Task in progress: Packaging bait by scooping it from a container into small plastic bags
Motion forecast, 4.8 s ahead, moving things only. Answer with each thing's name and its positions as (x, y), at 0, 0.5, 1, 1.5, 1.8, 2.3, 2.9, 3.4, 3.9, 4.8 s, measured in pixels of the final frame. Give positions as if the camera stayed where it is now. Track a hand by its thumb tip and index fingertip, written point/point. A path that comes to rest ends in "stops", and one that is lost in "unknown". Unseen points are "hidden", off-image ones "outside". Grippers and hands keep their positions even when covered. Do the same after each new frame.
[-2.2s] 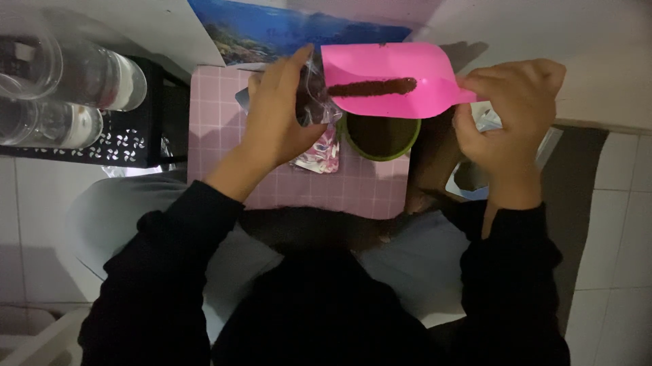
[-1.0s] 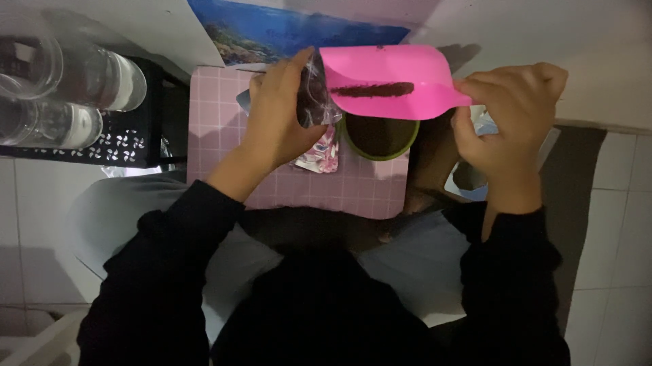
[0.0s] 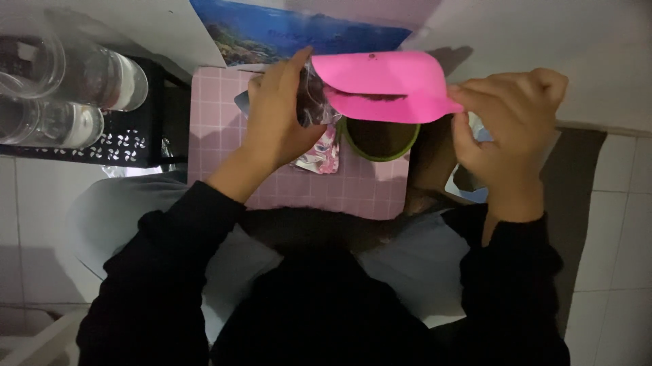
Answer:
pink plastic scoop: (387, 88) (390, 82) (389, 86) (425, 79) (440, 92) (441, 119) (425, 117) (416, 117) (426, 126) (446, 106)
clear zip bag of bait: (312, 96) (314, 95) (314, 95) (316, 97) (318, 98) (323, 104) stops
left hand: (329, 124)/(309, 51) (331, 111)/(310, 49) (323, 123)/(308, 52) (333, 118)/(310, 55) (328, 124)/(311, 55) (331, 124)/(317, 63) (332, 138)/(321, 69) stops
right hand: (467, 97)/(450, 96) (468, 94)/(454, 93) (468, 94)/(452, 93) (482, 108)/(490, 87) (488, 118)/(489, 94) (481, 136)/(477, 118) (456, 135)/(450, 120) (446, 136)/(442, 120) (462, 152)/(458, 133) (469, 142)/(485, 133)

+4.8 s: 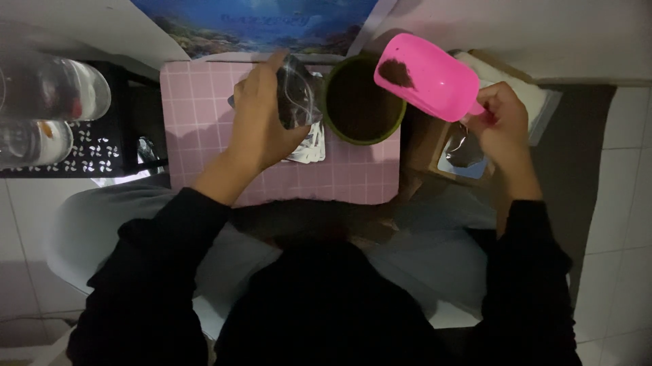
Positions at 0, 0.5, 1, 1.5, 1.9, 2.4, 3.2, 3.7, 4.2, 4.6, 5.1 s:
pink plastic scoop: (431, 78) (431, 77) (419, 73) (384, 64) (365, 58) (358, 59) (361, 59) (359, 62) (357, 69) (411, 75) (376, 92)
clear zip bag of bait: (295, 95) (296, 95) (299, 95) (296, 94) (290, 88) (285, 83) (288, 85) (286, 86) (288, 88) (276, 81) (266, 83)
left hand: (308, 124)/(282, 53) (307, 121)/(286, 53) (305, 121)/(289, 58) (319, 115)/(289, 47) (311, 112)/(276, 48) (310, 104)/(272, 71) (313, 106)/(272, 54) (306, 101)/(275, 56) (311, 109)/(272, 55) (307, 102)/(251, 49) (305, 97)/(233, 44)
right hand: (459, 115)/(474, 104) (468, 113)/(482, 99) (471, 99)/(479, 81) (452, 78)/(447, 65) (438, 59)/(431, 55) (440, 63)/(422, 56) (445, 64)/(423, 58) (444, 69)/(421, 62) (442, 74)/(419, 70) (466, 94)/(458, 65) (394, 107)/(380, 57)

